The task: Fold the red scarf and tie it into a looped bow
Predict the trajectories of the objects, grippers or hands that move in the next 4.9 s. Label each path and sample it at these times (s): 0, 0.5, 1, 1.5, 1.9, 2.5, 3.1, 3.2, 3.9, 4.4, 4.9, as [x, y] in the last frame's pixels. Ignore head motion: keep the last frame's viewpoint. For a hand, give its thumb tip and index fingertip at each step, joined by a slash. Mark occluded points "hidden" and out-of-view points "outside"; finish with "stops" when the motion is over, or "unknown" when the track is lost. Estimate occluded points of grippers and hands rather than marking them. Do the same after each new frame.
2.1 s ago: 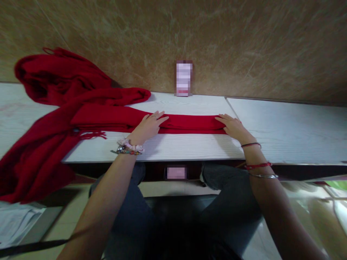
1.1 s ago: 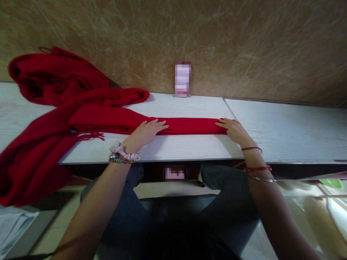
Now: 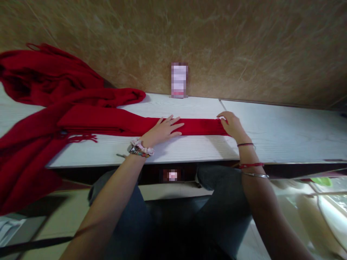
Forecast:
right hand: [224, 121]/[216, 118] [236, 123]/[226, 121] [233, 121]/[226, 120] [235, 122]/[231, 119] [228, 123]/[225, 122] [235, 119]/[231, 116] [233, 124]/[228, 121] [225, 126]/[220, 125] [229, 128]/[227, 127] [231, 130]/[229, 129] [195, 128]/[190, 128]

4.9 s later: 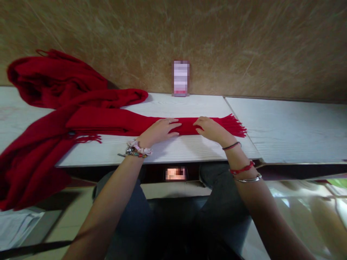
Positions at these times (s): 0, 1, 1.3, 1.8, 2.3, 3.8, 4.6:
red fringed scarf: [152, 121] [179, 127] [179, 127] [152, 122] [151, 123] [176, 127] [176, 127]
left hand: [179, 132]/[181, 125] [173, 131]/[174, 132] [175, 135]/[176, 131] [177, 132]/[181, 126] [177, 132]/[180, 125] [171, 130]/[172, 121] [165, 125]/[165, 117]
right hand: [197, 127]/[192, 127] [211, 130]/[206, 130] [211, 132]/[205, 133] [223, 129]/[217, 133] [229, 127]/[223, 131] [184, 129]/[182, 121] [195, 120]/[194, 110]

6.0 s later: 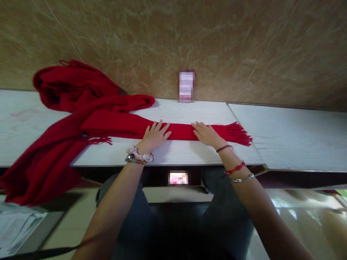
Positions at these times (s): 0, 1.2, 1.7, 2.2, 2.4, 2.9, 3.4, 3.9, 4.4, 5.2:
red fringed scarf: [180, 131] [184, 131] [186, 132] [187, 132] [183, 132] [183, 132] [183, 132] [181, 132] [202, 127] [211, 126]
left hand: [169, 132]/[168, 124] [176, 134]/[179, 134] [181, 140]/[183, 135] [180, 137]/[183, 128] [175, 134]/[176, 127] [177, 135]/[179, 128] [156, 129]/[154, 123] [172, 134]/[173, 126] [173, 131]/[174, 122] [150, 128]/[138, 110]
right hand: [195, 131]/[191, 124] [206, 135]/[201, 135] [203, 139]/[197, 139] [200, 136]/[196, 127] [215, 133]/[211, 126] [192, 134]/[189, 125] [222, 128]/[219, 122] [194, 133]/[191, 125] [233, 127]/[230, 122] [186, 133]/[184, 124]

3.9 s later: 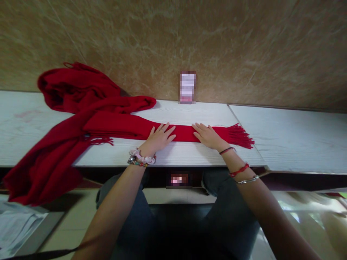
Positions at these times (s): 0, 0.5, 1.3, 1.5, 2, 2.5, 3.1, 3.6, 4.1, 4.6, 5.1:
red fringed scarf: [183, 133] [204, 128] [212, 127] [212, 128] [215, 127] [215, 127] [198, 127] [200, 129] [200, 125] [199, 125] [199, 128]
left hand: [174, 135]/[174, 127] [175, 132]/[175, 123] [152, 128]/[140, 111] [150, 125]/[139, 104] [145, 119]/[137, 102] [147, 121]/[135, 105] [89, 122]/[62, 102] [95, 129]/[83, 112] [142, 137]/[138, 124] [142, 137]/[144, 126] [141, 134]/[147, 125]
right hand: [195, 134]/[192, 126] [234, 128]/[231, 123] [187, 134]/[185, 125] [188, 135]/[185, 126] [194, 134]/[190, 126] [194, 134]/[190, 125] [211, 133]/[207, 127] [217, 128]/[213, 126] [194, 135]/[190, 127] [194, 137]/[190, 128] [203, 136]/[198, 128]

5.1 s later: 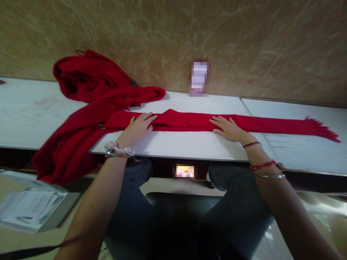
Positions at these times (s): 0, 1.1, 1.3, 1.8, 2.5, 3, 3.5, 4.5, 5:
red fringed scarf: [209, 121] [212, 122] [219, 118] [218, 118] [220, 119] [221, 120] [218, 120] [217, 121] [212, 119]
left hand: [150, 125]/[156, 116] [127, 122]/[133, 111] [130, 123]/[135, 116] [141, 121]/[146, 116] [138, 120]/[144, 114] unknown
right hand: [213, 130]/[207, 121] [214, 127]/[210, 120] [202, 127]/[195, 122] [202, 124]/[192, 120] [202, 123]/[195, 120] [202, 124]/[195, 124] [201, 129]/[195, 130] [203, 129]/[194, 123] [213, 128]/[203, 124]

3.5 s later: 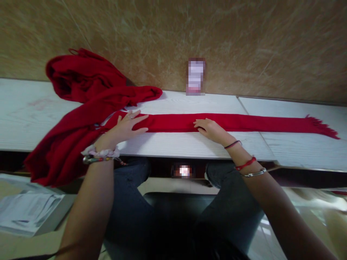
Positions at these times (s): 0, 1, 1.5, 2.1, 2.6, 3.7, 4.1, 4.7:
red fringed scarf: [215, 118] [214, 120] [209, 118] [208, 120] stops
right hand: [198, 128]/[192, 129] [201, 128]/[191, 123] [210, 127]/[200, 123] [213, 125]/[205, 124] [213, 132]/[204, 131] [231, 127]/[221, 125] [227, 127]/[221, 126] [214, 129]/[210, 126]

